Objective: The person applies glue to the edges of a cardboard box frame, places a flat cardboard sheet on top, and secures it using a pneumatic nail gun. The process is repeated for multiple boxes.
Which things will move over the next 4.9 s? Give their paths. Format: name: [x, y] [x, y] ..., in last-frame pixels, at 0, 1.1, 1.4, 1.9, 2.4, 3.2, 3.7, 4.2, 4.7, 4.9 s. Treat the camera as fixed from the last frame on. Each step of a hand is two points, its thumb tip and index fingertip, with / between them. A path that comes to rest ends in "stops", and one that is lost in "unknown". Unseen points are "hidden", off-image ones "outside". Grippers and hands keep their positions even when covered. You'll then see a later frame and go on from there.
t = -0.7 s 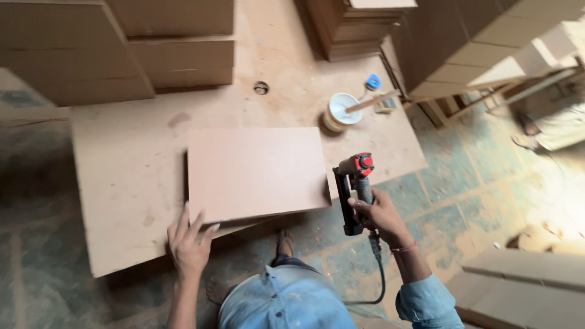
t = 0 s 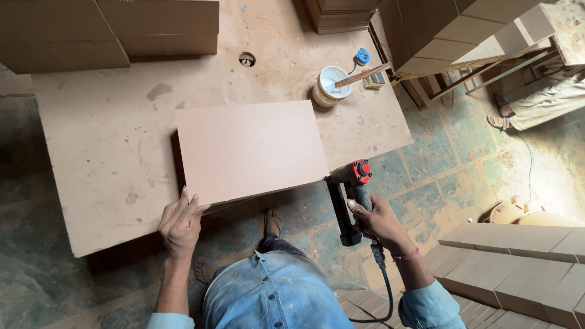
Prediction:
cardboard box with flat top sheet: [251, 152] [248, 151] [251, 149] [248, 151] [246, 148] [246, 145] [250, 142] [232, 145] [238, 142] [237, 143]
red and black pneumatic nail gun: [352, 194] [313, 202] [286, 208] [282, 210] [232, 219] [248, 218] [296, 202] [333, 178] [334, 207] [333, 208]
left hand: [205, 203]/[196, 194] [206, 202]/[196, 196] [206, 204]/[199, 197] [206, 205]/[202, 197] [206, 205]/[204, 195] [204, 201]/[202, 193] [190, 119]/[192, 106] [240, 220]/[221, 203] [244, 217]/[227, 202] [243, 217]/[227, 201]
right hand: [350, 201]/[354, 210] [310, 213]/[317, 219] [284, 221]/[290, 221] [277, 222]/[287, 226] [231, 232]/[242, 234] [247, 231]/[257, 235] [291, 208]/[302, 218] [330, 189]/[336, 198] [332, 218]/[338, 223] [330, 219]/[335, 223]

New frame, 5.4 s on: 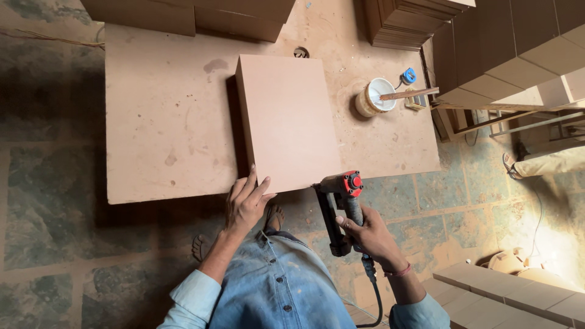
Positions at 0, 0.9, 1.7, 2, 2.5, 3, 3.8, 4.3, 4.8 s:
cardboard box with flat top sheet: [290, 122] [293, 118] [286, 126] [281, 132] [281, 131] [280, 131] [278, 126] [278, 122] [293, 133]
red and black pneumatic nail gun: [342, 205] [313, 205] [395, 183] [384, 185] [377, 180] [345, 184] [288, 188] [274, 187] [378, 171]
left hand: [273, 195]/[267, 177] [267, 184]/[268, 172] [238, 169]/[227, 150] [238, 182]/[229, 171] [238, 181]/[230, 170] [241, 182]/[231, 170] [231, 179]/[231, 172] [226, 189]/[231, 173] [250, 159]/[222, 137]
right hand: [338, 217]/[342, 221] [311, 220]/[318, 223] [386, 191]/[389, 202] [382, 193]/[387, 203] [372, 189]/[374, 194] [342, 198]/[346, 197] [288, 204]/[294, 201] [271, 202]/[277, 198] [379, 175]/[375, 179]

